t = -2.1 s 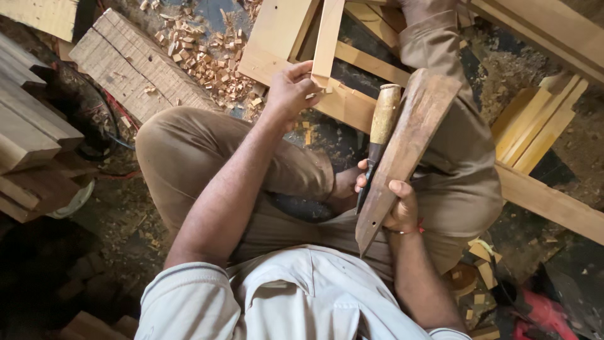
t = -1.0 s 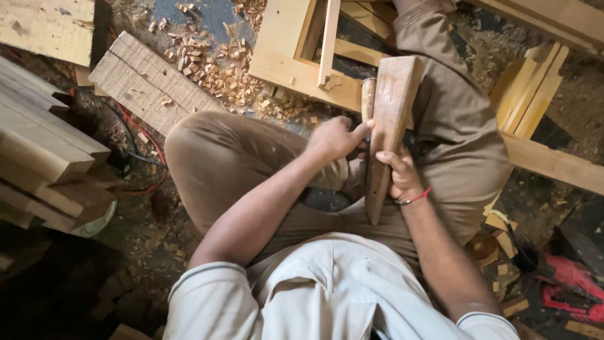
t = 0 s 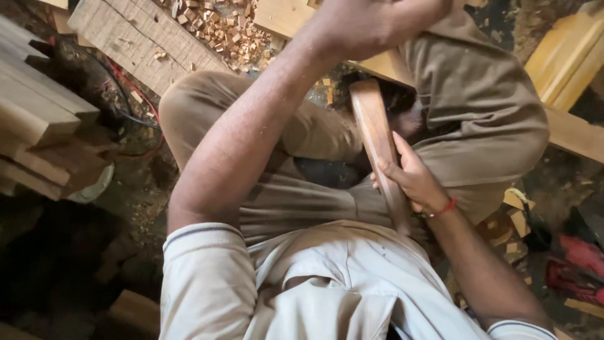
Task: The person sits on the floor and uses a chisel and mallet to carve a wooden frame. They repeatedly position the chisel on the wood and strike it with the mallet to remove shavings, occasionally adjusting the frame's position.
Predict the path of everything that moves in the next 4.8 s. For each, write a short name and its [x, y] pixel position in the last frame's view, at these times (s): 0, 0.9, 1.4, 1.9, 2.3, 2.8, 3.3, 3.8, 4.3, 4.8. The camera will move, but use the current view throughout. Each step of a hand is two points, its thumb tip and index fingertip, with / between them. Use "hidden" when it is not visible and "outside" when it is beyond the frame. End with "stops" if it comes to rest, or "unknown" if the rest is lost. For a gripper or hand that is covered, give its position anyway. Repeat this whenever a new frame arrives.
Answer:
wood-handled chisel: [390, 8] [453, 34] [454, 46] [417, 36] [400, 41] outside [451, 56] [471, 93] [477, 74] [481, 67]
tapered wooden club mallet: [379, 146] [356, 152] stops
left hand: [435, 1]/[437, 11] [456, 60]/[458, 34] [443, 70]/[462, 27] [420, 68]/[447, 13] [412, 62]/[430, 18] outside [324, 32]/[321, 23] [310, 25]/[298, 10] [287, 1]/outside [288, 4]/outside
right hand: [379, 162]/[377, 137] [466, 79]/[490, 46] [395, 45]/[419, 24] [347, 19]/outside [383, 24]/outside [384, 63]/[382, 32] [417, 94]/[415, 80] [434, 120]/[433, 107] [439, 110]/[436, 91] [445, 108]/[440, 86]

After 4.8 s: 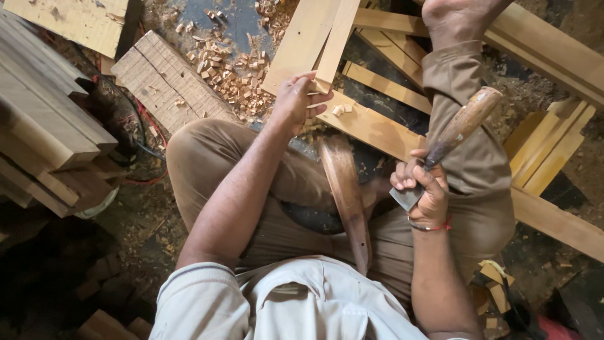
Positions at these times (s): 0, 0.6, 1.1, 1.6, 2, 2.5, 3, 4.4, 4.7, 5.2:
wood-handled chisel: [446, 143] [440, 140] [531, 163] [419, 143] [425, 143] [434, 148] [433, 151] hidden hidden [555, 275]
thin pale wooden slat: [343, 26] [343, 18] [377, 116] [329, 81] [351, 31] [368, 28] [352, 37] [346, 61] stops
left hand: [307, 80]/[318, 74] [327, 82]/[325, 72] [238, 25]/[257, 34] [322, 65]/[325, 72] [335, 92]/[326, 73] [358, 92]/[345, 71] [352, 98]/[340, 79] [294, 84]/[279, 64] [283, 110]/[265, 80] [272, 100]/[234, 34]
right hand: [420, 171]/[416, 153] [410, 170]/[410, 153] [535, 186]/[508, 145] [381, 170]/[392, 157] [392, 155]/[397, 151] [403, 157]/[407, 152] [406, 157]/[408, 155] outside outside [531, 254]/[488, 238]

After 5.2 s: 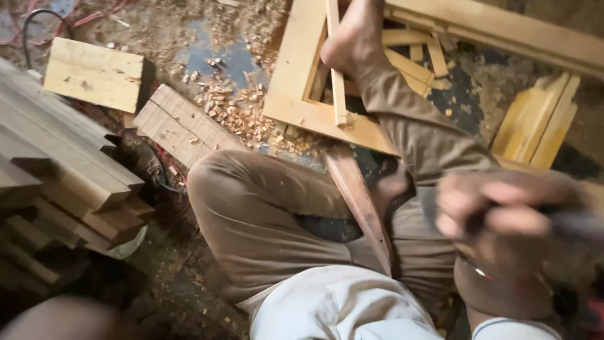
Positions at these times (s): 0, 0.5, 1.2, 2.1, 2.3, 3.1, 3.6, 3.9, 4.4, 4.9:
wood-handled chisel: [538, 219] [370, 127] [377, 90] [374, 87] [368, 96] [369, 98] [367, 98] [369, 98] [368, 103] [370, 95]
tapered wooden club mallet: [359, 200] [359, 200] [354, 192] [519, 170] [539, 179] [507, 80] [517, 79] [483, 87] [475, 92] [543, 110]
left hand: [247, 108]/[204, 57] [386, 92]/[392, 91] [402, 107]/[397, 85] [397, 106]/[391, 89] [390, 109]/[382, 92] [386, 114]/[384, 98] [386, 116]/[380, 100] [382, 115]/[384, 96] [385, 118]/[386, 97] [388, 111]/[380, 97]
right hand: [511, 204]/[472, 198] [349, 152]/[341, 160] [343, 208]/[363, 166] [466, 211]/[485, 178] [526, 178]/[535, 167] [463, 142]/[491, 106] [446, 135]/[492, 94] [432, 133]/[463, 99] [453, 149]/[512, 97] [474, 145]/[496, 119]

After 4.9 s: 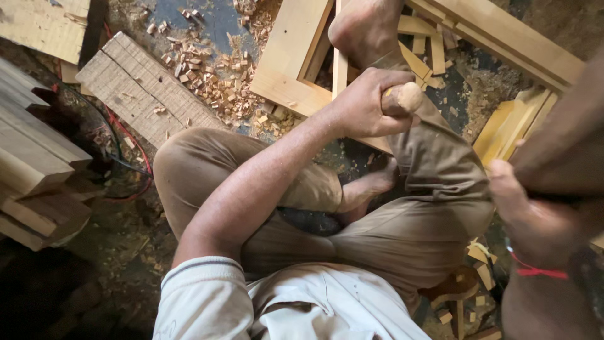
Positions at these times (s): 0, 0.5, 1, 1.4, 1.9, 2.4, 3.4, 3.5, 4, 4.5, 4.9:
wood-handled chisel: [394, 101] [384, 109] [381, 110] [381, 109] [391, 103] [387, 107] [383, 112] [392, 114] [393, 113] [397, 105] [396, 104]
tapered wooden club mallet: [566, 146] [474, 112] [447, 111] [443, 111] [499, 112] [469, 107] [452, 112] [469, 113] [485, 108] [506, 102] [445, 102]
left hand: [412, 123]/[404, 105] [409, 122]/[407, 98] [408, 127]/[418, 98] [401, 130]/[414, 106] [410, 125]/[404, 107] [410, 122]/[412, 95] [404, 133]/[415, 107] [407, 134]/[419, 108] [409, 130]/[423, 101] [414, 127]/[409, 106] [414, 125]/[418, 96]
right hand: [493, 171]/[526, 151] [467, 169]/[517, 136] [458, 170]/[496, 143] [457, 166]/[507, 128] [472, 175]/[559, 140] [467, 172]/[509, 135] [463, 165]/[519, 121] [465, 167]/[537, 130] [471, 172]/[545, 131] [479, 169]/[567, 127] [470, 163]/[505, 127]

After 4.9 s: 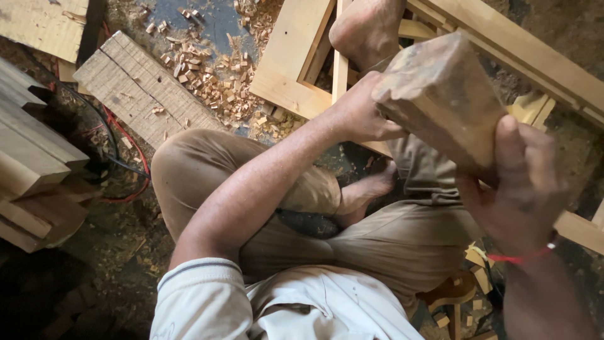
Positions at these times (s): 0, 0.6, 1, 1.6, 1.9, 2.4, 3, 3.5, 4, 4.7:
wood-handled chisel: [398, 107] [396, 105] [395, 104] [380, 108] [387, 106] [380, 106] [352, 130] [390, 158] [393, 173] [393, 167]
tapered wooden club mallet: [447, 106] [441, 104] [562, 126] [436, 104] [536, 124] [436, 108] [362, 220] [353, 225] stops
thin pale wooden slat: [341, 57] [341, 57] [341, 57] [341, 57] [341, 57] [341, 57] [341, 57] outside outside outside
left hand: [416, 128]/[420, 99] [411, 124]/[418, 86] [405, 126]/[406, 107] [408, 125]/[410, 108] [400, 126]/[403, 107] [398, 127]/[408, 101] [383, 80]/[379, 81] [351, 101]/[324, 79] [338, 77]/[320, 52] [333, 81]/[322, 76]
right hand: [469, 167]/[507, 132] [470, 171]/[499, 137] [474, 177]/[533, 147] [462, 167]/[499, 133] [460, 168]/[524, 135] [445, 172]/[494, 118] [355, 209]/[359, 185] [381, 187]/[365, 173] [381, 211]/[362, 189] [378, 205]/[361, 186]

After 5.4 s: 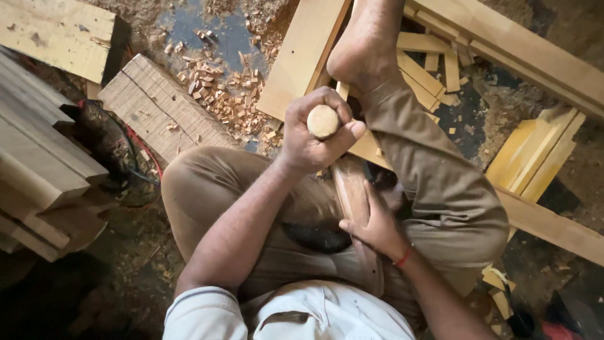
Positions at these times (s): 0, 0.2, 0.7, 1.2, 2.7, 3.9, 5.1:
wood-handled chisel: [322, 123] [322, 117] [333, 83] hidden hidden [324, 93] [332, 109]
tapered wooden club mallet: [359, 217] [357, 217] [433, 232] [439, 175] [431, 138] [481, 103] [447, 97]
left hand: [360, 127]/[344, 125] [359, 118]/[345, 117] [373, 96]/[357, 92] [360, 117]/[350, 113] [356, 117]/[353, 110] [354, 101]/[349, 99] [366, 111]/[368, 104]
right hand: [342, 223]/[369, 178] [346, 230]/[375, 184] [427, 267]/[441, 193] [445, 165]/[431, 157] [449, 178]/[490, 152] [472, 172]/[590, 154] [465, 147]/[521, 106]

